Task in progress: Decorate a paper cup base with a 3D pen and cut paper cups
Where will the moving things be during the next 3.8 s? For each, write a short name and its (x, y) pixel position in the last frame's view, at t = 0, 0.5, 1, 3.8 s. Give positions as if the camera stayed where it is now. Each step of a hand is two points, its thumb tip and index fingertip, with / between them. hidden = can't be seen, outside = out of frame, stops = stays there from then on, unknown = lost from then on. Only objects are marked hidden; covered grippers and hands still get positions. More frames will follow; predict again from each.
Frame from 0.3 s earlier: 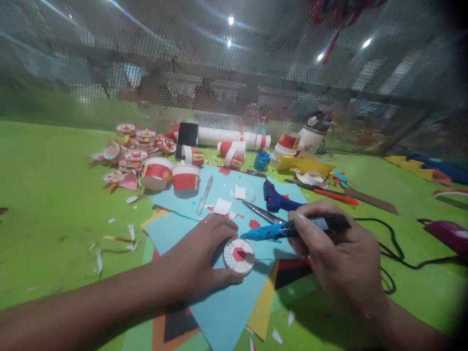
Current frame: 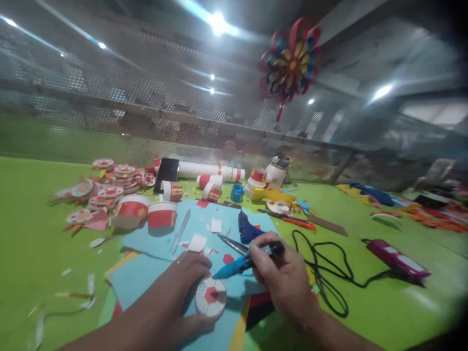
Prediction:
blue and black pen: (247, 261) (243, 267) (241, 269) (247, 270)

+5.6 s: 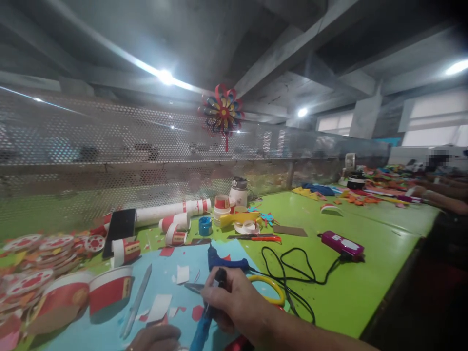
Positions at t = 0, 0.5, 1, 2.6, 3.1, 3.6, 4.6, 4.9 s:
blue and black pen: (208, 314) (211, 303) (205, 320) (208, 307) (207, 301) (208, 306) (203, 314) (200, 317)
right hand: (199, 293)/(210, 299) (198, 298)/(209, 298) (197, 287)/(212, 298) (199, 283)/(213, 295) (206, 275)/(216, 285) (204, 284)/(213, 290) (201, 294)/(206, 300) (198, 303)/(201, 307)

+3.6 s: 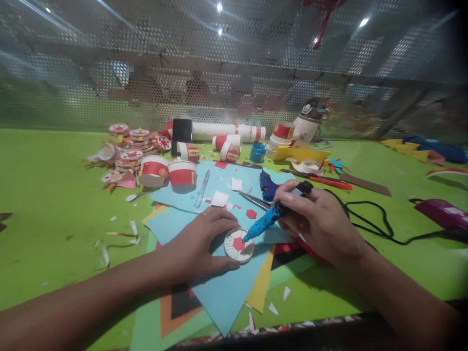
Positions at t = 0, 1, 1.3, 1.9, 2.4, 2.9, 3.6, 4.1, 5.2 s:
blue and black pen: (276, 212) (269, 216) (266, 217) (262, 220) (261, 223) (260, 223) (259, 224) (265, 216) (260, 220)
right hand: (276, 193)/(282, 201) (269, 200)/(273, 207) (264, 206)/(269, 210) (261, 211)/(264, 216) (257, 213)/(263, 217) (257, 213)/(262, 217) (253, 212)/(261, 218) (262, 202)/(269, 210) (257, 209)/(264, 215)

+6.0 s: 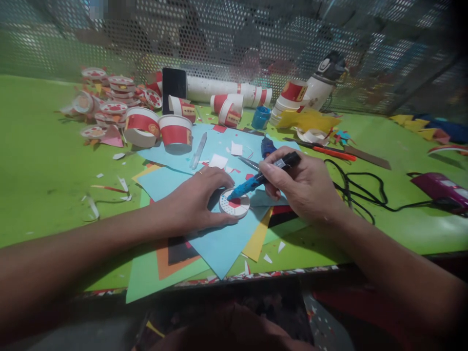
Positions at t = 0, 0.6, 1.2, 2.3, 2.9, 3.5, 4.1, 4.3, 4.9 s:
blue and black pen: (263, 177) (266, 176) (263, 177) (273, 173) (284, 167) (281, 167) (273, 175) (269, 178) (275, 169)
left hand: (238, 219)/(234, 195) (238, 218)/(235, 195) (238, 219)/(235, 195) (238, 218)/(234, 195) (235, 222)/(232, 194) (237, 219)/(238, 186) (235, 218)/(237, 193) (234, 216)/(237, 191) (230, 219)/(235, 196)
right hand: (259, 166)/(266, 172) (263, 162)/(272, 171) (258, 166)/(268, 173) (271, 155)/(282, 164) (289, 148)/(296, 156) (286, 150)/(295, 155) (275, 155)/(285, 162) (272, 154)/(280, 165) (282, 141)/(288, 155)

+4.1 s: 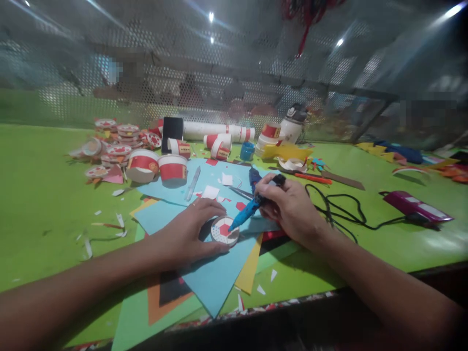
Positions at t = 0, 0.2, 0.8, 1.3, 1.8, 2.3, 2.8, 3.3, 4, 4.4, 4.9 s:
blue and black pen: (256, 204) (253, 207) (258, 198) (247, 203) (247, 206) (248, 207) (248, 207) (255, 199) (254, 197) (253, 198) (244, 203)
right hand: (256, 187)/(265, 192) (253, 187)/(261, 194) (260, 175)/(268, 186) (249, 181)/(258, 190) (248, 177)/(254, 192) (249, 175)/(248, 190) (249, 174)/(249, 190) (258, 179)/(270, 192) (255, 182)/(261, 189) (253, 182)/(259, 188) (245, 191)/(251, 195)

